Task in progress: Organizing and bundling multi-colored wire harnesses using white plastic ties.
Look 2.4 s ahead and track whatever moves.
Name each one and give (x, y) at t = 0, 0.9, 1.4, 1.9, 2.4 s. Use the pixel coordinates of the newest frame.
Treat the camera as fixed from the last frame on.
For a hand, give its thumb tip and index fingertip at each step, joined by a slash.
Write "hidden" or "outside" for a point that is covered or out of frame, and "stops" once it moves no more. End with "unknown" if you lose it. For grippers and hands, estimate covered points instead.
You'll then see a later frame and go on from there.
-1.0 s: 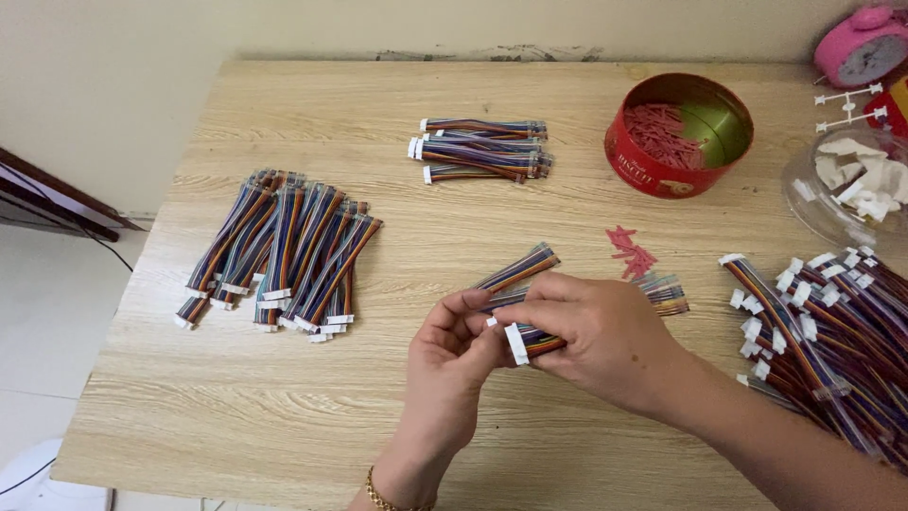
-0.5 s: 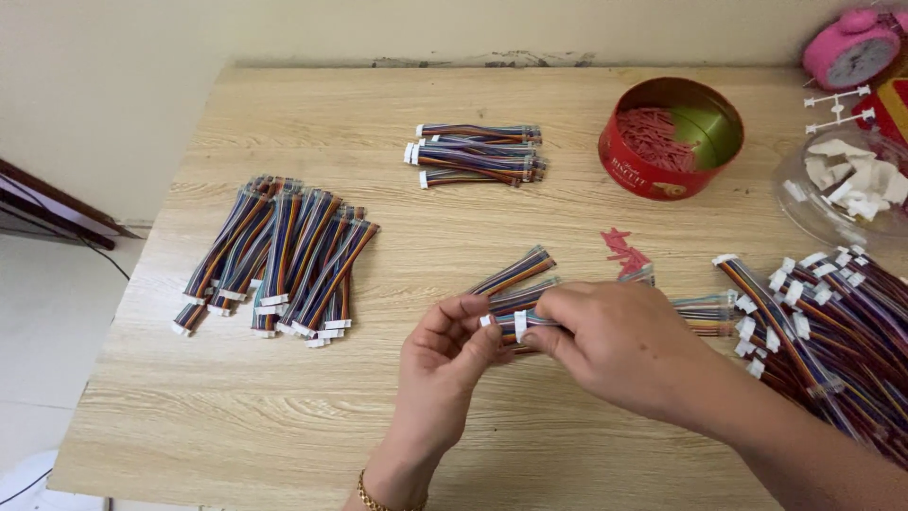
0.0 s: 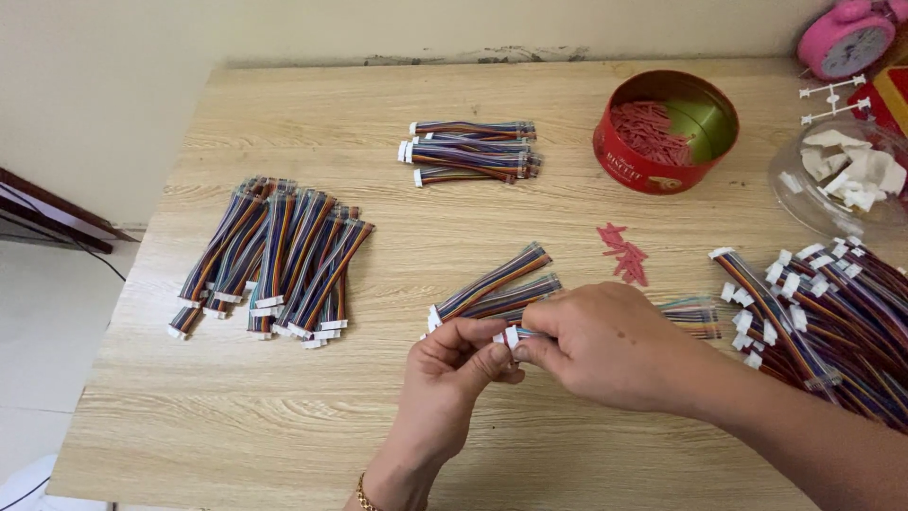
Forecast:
multi-colored wire harness with white connector: (613, 326) (602, 329) (601, 332) (601, 332) (590, 338)
multi-colored wire harness with white connector: (560, 318) (550, 317) (544, 313) (548, 313) (541, 308)
left hand: (501, 346)/(503, 329) (488, 338)/(495, 319) (495, 340)/(498, 324) (486, 335)/(495, 323) (477, 339)/(485, 323)
right hand: (519, 354)/(553, 347) (515, 354)/(543, 351) (515, 353)/(545, 347) (510, 356)/(542, 349) (499, 352)/(528, 345)

